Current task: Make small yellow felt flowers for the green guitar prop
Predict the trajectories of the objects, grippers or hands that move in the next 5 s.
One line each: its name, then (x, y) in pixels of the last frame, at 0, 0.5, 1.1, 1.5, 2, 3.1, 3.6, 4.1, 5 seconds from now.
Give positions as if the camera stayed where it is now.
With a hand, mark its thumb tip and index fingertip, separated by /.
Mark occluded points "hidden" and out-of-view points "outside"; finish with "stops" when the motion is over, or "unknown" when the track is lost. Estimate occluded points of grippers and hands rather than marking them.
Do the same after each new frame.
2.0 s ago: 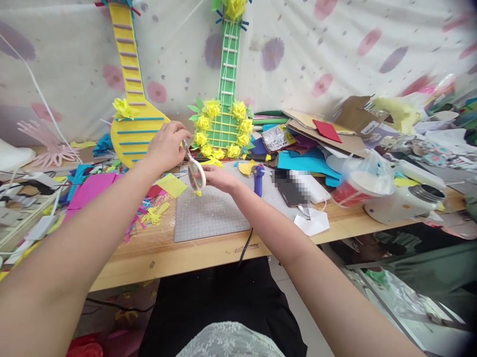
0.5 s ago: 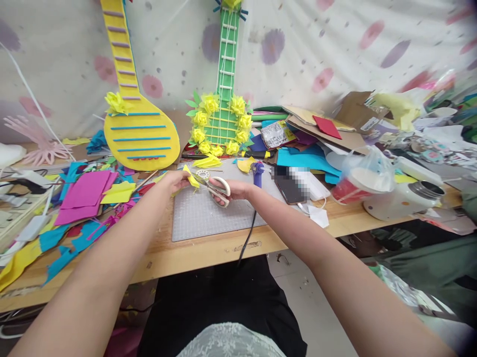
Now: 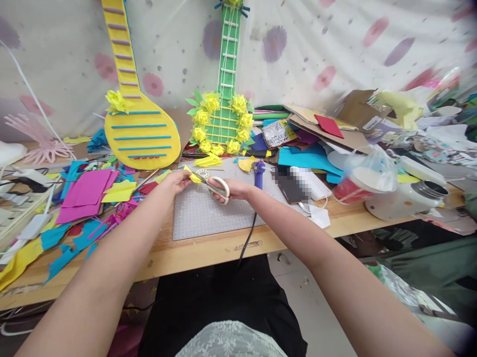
white-handled scissors: (212, 186) (212, 188) (210, 194) (210, 198) (220, 195) (205, 195) stops
folded yellow felt flower piece: (192, 176) (189, 176) (174, 175) (169, 175) (177, 170) (185, 160) (184, 158) (212, 175) (212, 176)
small white thread spool: (203, 174) (203, 174) (203, 174) (203, 174) (203, 174) (203, 174) (203, 174) (203, 174) (189, 172)
left hand: (191, 176)/(192, 169) (187, 175)/(187, 169) (174, 172)/(171, 167) (169, 172)/(167, 169) (180, 169)/(179, 167) (195, 166)/(181, 165) (196, 165)/(182, 164) (177, 178)/(183, 173) (187, 180)/(181, 172)
right hand: (206, 179)/(213, 193) (207, 179)/(214, 196) (204, 183)/(212, 205) (204, 182)/(211, 207) (216, 189)/(223, 205) (200, 164)/(202, 155) (195, 164)/(203, 156) (219, 174)/(216, 170) (193, 179)/(193, 176)

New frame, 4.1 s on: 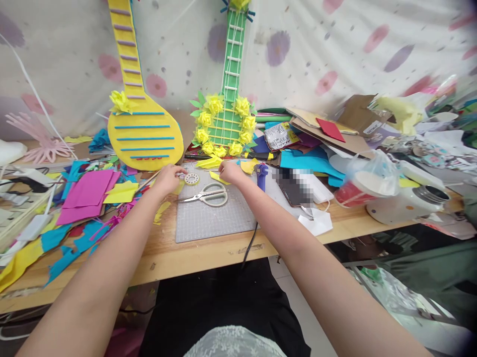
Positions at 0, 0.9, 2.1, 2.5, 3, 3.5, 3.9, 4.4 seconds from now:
white-handled scissors: (206, 196) (206, 196) (206, 196) (211, 195) (207, 192) (171, 181) (164, 183) (164, 183)
folded yellow felt flower piece: (217, 178) (218, 179) (218, 179) (218, 179) (218, 179) (214, 173) (207, 174) (203, 170)
small white thread spool: (192, 179) (194, 174) (196, 156) hidden hidden hidden hidden hidden
left hand: (180, 179)/(186, 174) (190, 182)/(184, 173) (177, 169)/(175, 170) (210, 198)/(207, 190) (203, 196)/(202, 189) (168, 183)/(166, 175) (204, 182)/(206, 167) (202, 180)/(201, 172)
right hand: (221, 176)/(219, 172) (196, 180)/(195, 177) (197, 163)/(198, 161) (198, 155)/(195, 151) (223, 172)/(220, 169) (222, 178)/(219, 171) (214, 179)/(210, 168) (211, 179)/(205, 169)

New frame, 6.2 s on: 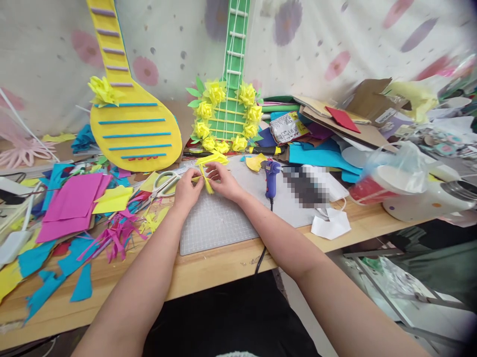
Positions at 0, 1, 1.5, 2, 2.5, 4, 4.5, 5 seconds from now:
left hand: (201, 179)/(201, 179) (209, 189)/(207, 175) (204, 183)/(203, 180) (203, 183)/(204, 181) (202, 182)/(204, 180) (202, 182)/(205, 183) (202, 180)/(202, 179) (192, 181)/(193, 181)
right hand: (209, 180)/(204, 167) (216, 180)/(208, 161) (213, 182)/(201, 164) (212, 185)/(200, 161) (210, 183)/(203, 164) (210, 181)/(209, 182) (212, 179)/(211, 179) (219, 176)/(215, 175)

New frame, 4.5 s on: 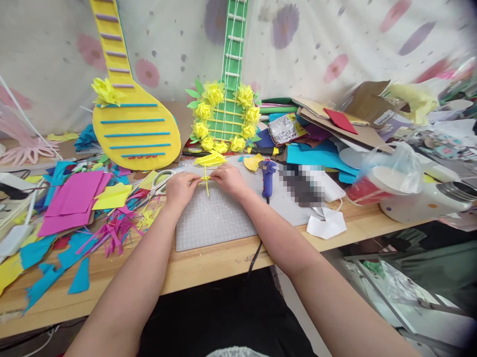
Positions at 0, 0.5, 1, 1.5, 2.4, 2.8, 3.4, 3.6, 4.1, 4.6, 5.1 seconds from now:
left hand: (199, 179)/(200, 178) (190, 180)/(191, 180) (182, 178)/(182, 178) (201, 187)/(202, 180) (200, 183)/(200, 185) (196, 183)/(197, 185) (187, 187)/(187, 166) (190, 184)/(188, 175) (207, 190)/(200, 179) (204, 189)/(199, 175) (199, 192)/(204, 180)
right hand: (210, 178)/(209, 178) (217, 175)/(213, 175) (221, 175)/(217, 176) (218, 179)/(213, 177) (210, 180)/(209, 180) (212, 178)/(211, 178) (224, 174)/(218, 165) (224, 173)/(220, 172) (216, 173)/(213, 174) (209, 181)/(207, 182) (206, 183)/(209, 185)

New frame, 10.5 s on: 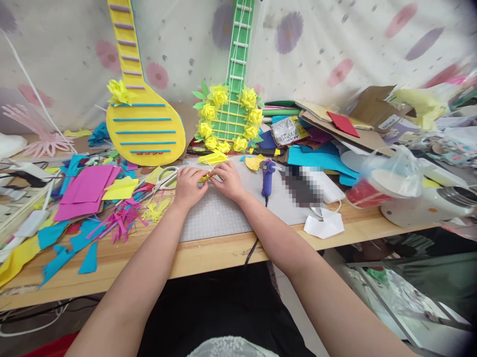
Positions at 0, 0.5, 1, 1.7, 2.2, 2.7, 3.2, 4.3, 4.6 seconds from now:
left hand: (206, 180)/(210, 174) (203, 178)/(209, 174) (202, 180)/(209, 177) (204, 185)/(207, 172) (207, 182)/(204, 172) (205, 181)/(200, 170) (205, 181)/(203, 178) (207, 179)/(208, 182) (206, 178)/(206, 180)
right hand: (210, 177)/(208, 177) (210, 177)/(208, 178) (212, 179)/(209, 180) (211, 181)/(210, 182) (220, 170)/(218, 174) (215, 176)/(215, 180) (208, 179)/(212, 181) (210, 177)/(214, 183) (212, 176)/(210, 177)

